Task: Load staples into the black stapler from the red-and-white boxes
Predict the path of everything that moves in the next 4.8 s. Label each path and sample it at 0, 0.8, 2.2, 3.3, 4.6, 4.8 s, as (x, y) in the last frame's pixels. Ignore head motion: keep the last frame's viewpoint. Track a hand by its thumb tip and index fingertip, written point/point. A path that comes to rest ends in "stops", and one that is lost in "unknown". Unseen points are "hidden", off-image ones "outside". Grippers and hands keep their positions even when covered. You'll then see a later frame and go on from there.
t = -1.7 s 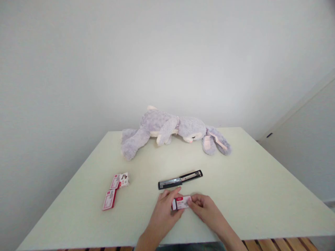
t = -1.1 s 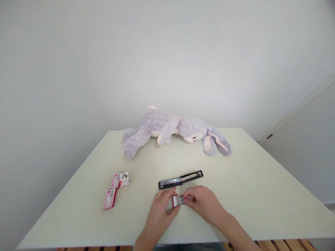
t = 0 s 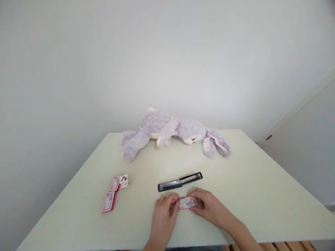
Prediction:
black stapler: (181, 182) (187, 187) (183, 179) (178, 193) (178, 196) (178, 196)
red-and-white staple box: (109, 202) (109, 202) (109, 202) (115, 206) (172, 203) (172, 203)
left hand: (176, 204)/(178, 198) (172, 197)/(172, 190) (175, 222)/(198, 211) (119, 207)/(116, 194) (119, 184)/(120, 173) (112, 198)/(115, 184)
right hand: (195, 208)/(190, 204) (176, 191)/(173, 193) (184, 186)/(184, 177) (178, 193)/(178, 185) (178, 196)/(178, 189) (178, 196)/(178, 189)

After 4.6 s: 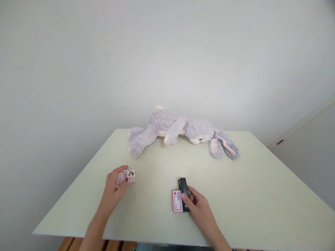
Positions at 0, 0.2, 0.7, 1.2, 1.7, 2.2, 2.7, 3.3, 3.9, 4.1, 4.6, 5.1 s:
black stapler: (184, 194) (184, 194) (184, 194) (185, 195) (185, 195) (188, 193) (233, 176) stops
red-and-white staple box: (122, 177) (123, 183) (157, 199) (178, 201) (176, 200) (181, 198) (229, 181) stops
small white box with black picture: (131, 176) (131, 176) (131, 176) (131, 176) (161, 178) (178, 182) (221, 168) stops
left hand: (127, 178)/(128, 167) (120, 190)/(122, 177) (158, 206)/(157, 188) (173, 201)/(170, 178) (159, 177)/(158, 180) (176, 195)/(179, 187) (221, 181)/(226, 174) (168, 199)/(170, 183) stops
right hand: (184, 194)/(184, 187) (184, 194)/(183, 187) (184, 194)/(183, 187) (192, 197)/(191, 186) (182, 212)/(185, 187) (186, 209)/(184, 186) (235, 193)/(231, 179) (180, 201)/(178, 183) unknown

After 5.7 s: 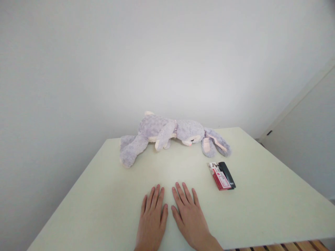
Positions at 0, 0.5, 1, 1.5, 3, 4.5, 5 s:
black stapler: (227, 175) (227, 175) (227, 175) (227, 175) (227, 175) (175, 197) (178, 197)
red-and-white staple box: hidden hidden hidden hidden hidden (159, 205) (145, 186)
red-and-white staple box: (223, 181) (223, 181) (223, 181) (223, 181) (223, 181) (159, 203) (140, 187)
small white box with black picture: (214, 167) (214, 167) (214, 167) (214, 167) (214, 167) (161, 188) (161, 188)
left hand: (164, 207)/(165, 189) (164, 206)/(165, 189) (164, 206)/(165, 189) (164, 206)/(165, 189) (165, 206)/(165, 189) (161, 200)/(156, 188) (142, 185)/(139, 181)

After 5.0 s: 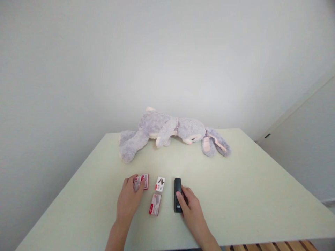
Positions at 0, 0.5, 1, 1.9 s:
black stapler: (178, 195) (179, 191) (182, 190) (184, 190)
red-and-white staple box with stapler picture: (155, 204) (155, 204) (164, 207) (170, 207)
red-and-white staple box: (139, 183) (133, 196) (134, 199) (134, 199)
left hand: (141, 181)/(139, 177) (145, 196)/(148, 188) (165, 209)/(165, 200) (164, 215)/(168, 204)
right hand: (180, 193)/(176, 190) (179, 195)/(177, 183) (182, 196)/(178, 184) (208, 189)/(202, 194)

